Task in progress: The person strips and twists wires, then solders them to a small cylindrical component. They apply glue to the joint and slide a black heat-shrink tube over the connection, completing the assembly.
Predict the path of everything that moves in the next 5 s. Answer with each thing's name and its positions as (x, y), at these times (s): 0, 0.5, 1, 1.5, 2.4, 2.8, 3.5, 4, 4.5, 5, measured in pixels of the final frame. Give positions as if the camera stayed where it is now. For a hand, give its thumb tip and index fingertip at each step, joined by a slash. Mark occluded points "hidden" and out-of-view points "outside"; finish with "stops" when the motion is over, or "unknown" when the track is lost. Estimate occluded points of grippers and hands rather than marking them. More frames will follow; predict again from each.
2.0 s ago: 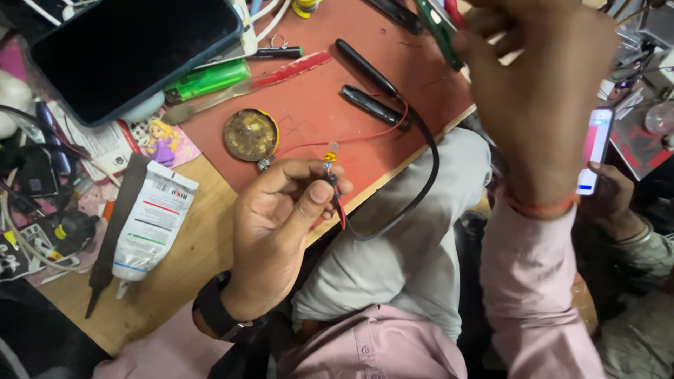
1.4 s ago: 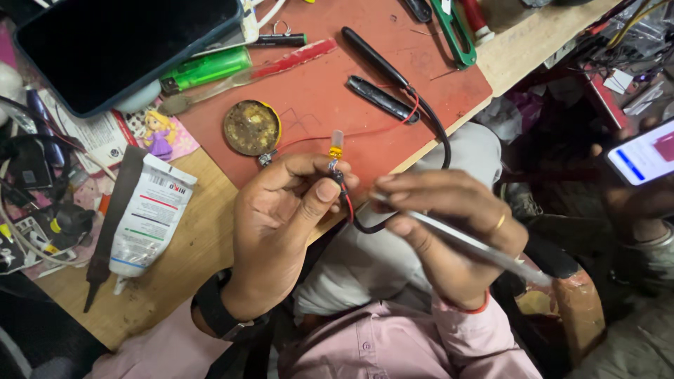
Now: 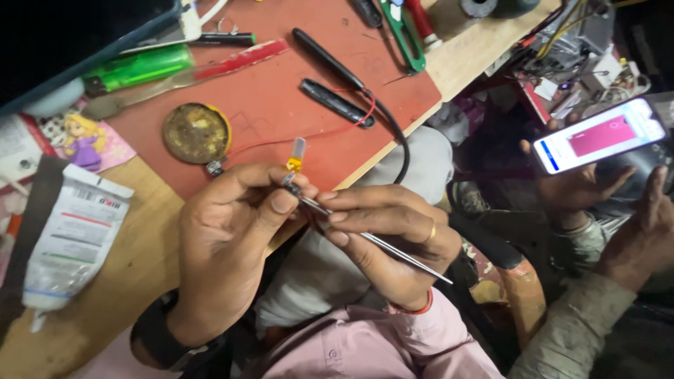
black cable with red wire and small yellow-taped battery: (292, 187) hidden hidden hidden hidden (166, 308) (240, 245) (238, 204) (291, 221) (234, 183)
long metal tweezers: (376, 240) hidden hidden hidden hidden hidden outside hidden hidden hidden

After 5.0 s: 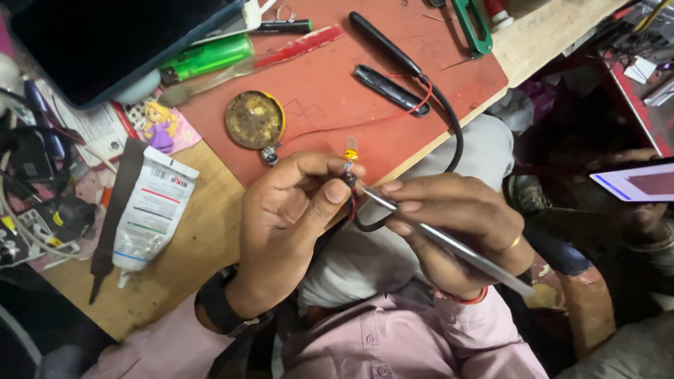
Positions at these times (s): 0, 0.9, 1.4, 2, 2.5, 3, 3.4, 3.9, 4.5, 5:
black cable with red wire and small yellow-taped battery: (349, 178) (351, 181) (343, 199) (319, 190) (291, 183) (280, 177) (272, 195) (249, 223) (236, 201) (238, 201)
long metal tweezers: (444, 239) (459, 214) (388, 271) (411, 219) (388, 206) (320, 238) (332, 234) (346, 236) (267, 268) (312, 227)
left hand: (342, 187)/(352, 169) (343, 189)/(351, 173) (335, 211)/(342, 199) (309, 199)/(319, 185) (284, 190)/(292, 183) (270, 184)/(278, 177) (261, 203)/(273, 196) (240, 226)/(247, 217) (227, 210)/(234, 204) (226, 205)/(239, 199)
right hand: (384, 218)/(416, 203) (391, 197)/(451, 171) (341, 237)/(360, 240) (363, 207)/(386, 196) (330, 189)/(352, 182) (293, 192)/(313, 204) (311, 232)/(318, 210) (286, 232)/(309, 222) (241, 224)/(251, 245) (272, 218)/(295, 204)

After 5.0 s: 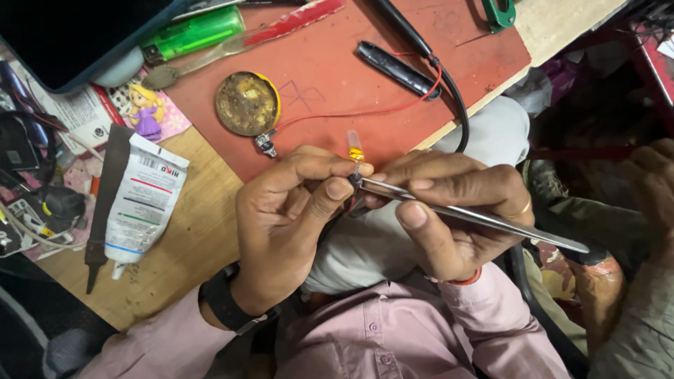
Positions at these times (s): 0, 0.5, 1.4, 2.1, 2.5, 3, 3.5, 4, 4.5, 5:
black cable with red wire and small yellow-taped battery: (355, 180) (325, 189) (364, 100) (305, 138) (285, 132) (294, 119) (331, 147) (341, 148) (358, 130) (416, 102)
long metal tweezers: (472, 216) (452, 193) (504, 97) (444, 144) (330, 163) (344, 168) (457, 165) (486, 141) (528, 108) (511, 157)
left hand: (342, 185)/(354, 178) (314, 194)/(318, 183) (349, 101)/(362, 95) (293, 143)/(303, 135) (275, 135)/(283, 122) (284, 130)/(292, 124) (319, 154)/(329, 139) (328, 154)/(338, 145) (347, 135)/(355, 125) (403, 113)/(409, 100)
right hand: (415, 203)/(443, 187) (363, 190)/(385, 180) (420, 113)/(457, 83) (362, 150)/(406, 135) (285, 112)/(351, 112) (320, 160)/(356, 145) (387, 158)/(426, 142) (399, 145)/(440, 129) (413, 127)/(449, 112) (418, 130)/(482, 135)

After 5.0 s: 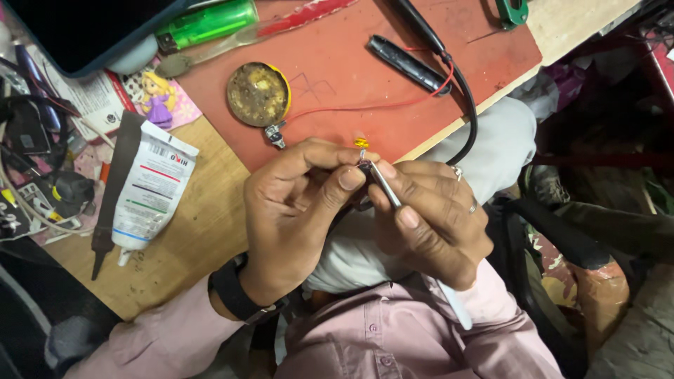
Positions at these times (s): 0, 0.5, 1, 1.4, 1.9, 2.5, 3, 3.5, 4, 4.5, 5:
black cable with red wire and small yellow-taped battery: (364, 167) (422, 187) (464, 185) (478, 182) (490, 192) (493, 200) (509, 198) (516, 191) (517, 176) (514, 165) (498, 163)
long metal tweezers: (419, 244) (549, 237) (637, 224) (673, 209) (593, 271) (667, 41) outside stops
left hand: (352, 177)/(358, 164) (412, 192)/(420, 180) (453, 190)/(459, 180) (468, 189)/(468, 178) (480, 198)/(483, 191) (486, 209)/(490, 191) (487, 199)/(494, 186) (495, 196)/(500, 179) (498, 184)/(504, 170) (501, 177)/(508, 157) (488, 178)/(495, 155)
right hand: (364, 193)/(406, 214) (477, 213)/(523, 198) (522, 196)/(578, 184) (538, 192)/(576, 178) (504, 215)/(591, 244) (637, 81)/outside (538, 207)/(556, 189) (546, 196)/(573, 186) (539, 169)/(555, 169) (605, 153)/(636, 117) (669, 74)/outside

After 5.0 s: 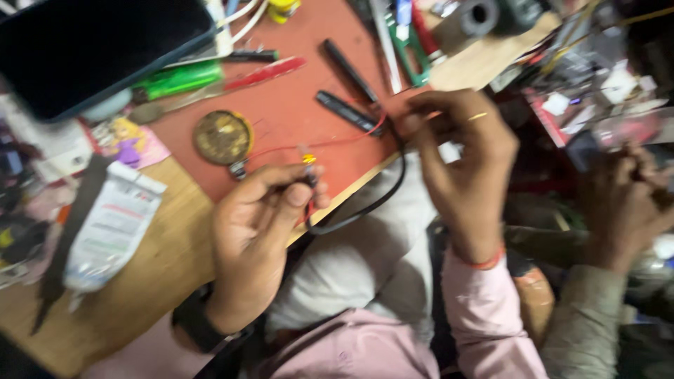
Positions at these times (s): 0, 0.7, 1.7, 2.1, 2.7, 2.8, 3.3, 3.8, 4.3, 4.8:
black cable with red wire and small yellow-taped battery: (311, 179) (317, 174) (324, 181) (324, 178) (319, 182) (317, 185) (309, 189) (301, 195) (294, 197) (294, 194)
thin metal needle: hidden (353, 176) (349, 173) (347, 171) (341, 179) (340, 185) (324, 209) (323, 201) (307, 215) (317, 203)
left hand: (301, 191)/(311, 173) (306, 185)/(319, 169) (313, 189)/(321, 175) (310, 185)/(322, 172) (307, 191)/(316, 179) (306, 192)/(313, 181) (297, 194)/(305, 184) (291, 200)/(303, 187) (285, 205)/(293, 193) (281, 201)/(294, 189)
right hand: (418, 109)/(427, 93) (367, 168)/(389, 167) (348, 165)/(366, 160) (348, 161)/(366, 158) (342, 173)/(360, 165) (340, 181)/(357, 171) (321, 210)/(328, 215) (331, 203)/(358, 197) (303, 209)/(307, 213) (324, 203)/(350, 202)

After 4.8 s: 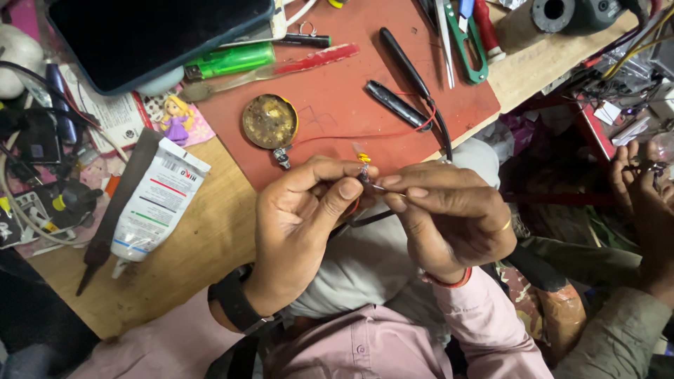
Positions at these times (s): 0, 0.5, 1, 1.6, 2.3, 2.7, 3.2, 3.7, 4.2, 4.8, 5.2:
black cable with red wire and small yellow-taped battery: (363, 179) (367, 178) (368, 176) (369, 171) (375, 178) (379, 181) (390, 183) (381, 177) (378, 179) (369, 173) (324, 144)
thin metal needle: (390, 191) (394, 184) (385, 192) (450, 92) hidden hidden hidden hidden hidden hidden hidden
left hand: (350, 185)/(363, 174) (354, 185)/(365, 170) (357, 182)/(369, 169) (359, 181)/(371, 165) (365, 187)/(373, 168) (370, 193)/(373, 175) (376, 194)/(386, 174) (370, 188)/(379, 168) (367, 189)/(374, 172) (361, 183)/(370, 167) (325, 166)/(340, 149)
right hand: (397, 191)/(429, 192) (397, 186)/(424, 188) (388, 194)/(410, 207) (454, 86)/(468, 76) (386, 179)/(398, 168) (396, 176)/(395, 167) (408, 178)/(406, 177) (418, 180)/(421, 174) (386, 228)/(393, 226) (375, 281)/(379, 271) (397, 304)/(396, 295)

